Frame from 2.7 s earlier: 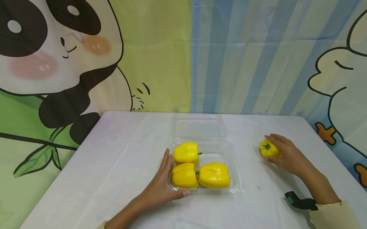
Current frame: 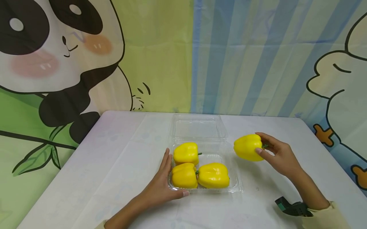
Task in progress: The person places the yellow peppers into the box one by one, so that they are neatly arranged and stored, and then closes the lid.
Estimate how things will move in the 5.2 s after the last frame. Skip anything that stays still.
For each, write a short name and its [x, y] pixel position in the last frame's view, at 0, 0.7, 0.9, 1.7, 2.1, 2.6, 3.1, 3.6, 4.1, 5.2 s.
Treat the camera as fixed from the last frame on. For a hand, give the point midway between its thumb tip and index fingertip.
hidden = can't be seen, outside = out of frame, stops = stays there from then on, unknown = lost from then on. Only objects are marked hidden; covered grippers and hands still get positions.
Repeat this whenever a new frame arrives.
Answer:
yellow bell pepper: [249, 148] [240, 147] [236, 147] [224, 149] [220, 151] [218, 151] [215, 152] stops
right hand: [256, 141] [248, 141] [243, 143] [231, 146] [226, 146] [223, 146] [220, 149] [221, 150] [221, 151] [219, 153]

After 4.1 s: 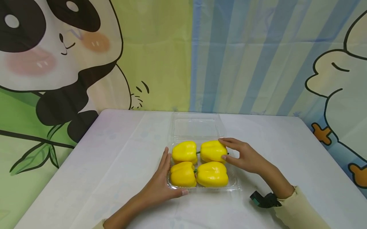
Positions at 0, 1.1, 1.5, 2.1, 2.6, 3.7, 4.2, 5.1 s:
right hand: [220, 150] [218, 152] [220, 148] [236, 130] [230, 127] [222, 127] [222, 126] [229, 119]

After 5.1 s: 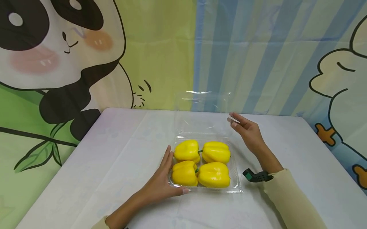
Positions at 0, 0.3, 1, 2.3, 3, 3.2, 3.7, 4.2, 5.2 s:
clear plastic clamshell box: [204, 153] [205, 152] [205, 153] [205, 160] stops
left hand: [179, 169] [179, 169] [171, 157] [165, 152] [162, 151] [166, 157] [168, 168] [168, 176] [169, 184]
right hand: [232, 118] [233, 118] [238, 125] [242, 147] [242, 154] [241, 157] [239, 163] [240, 166] [240, 174]

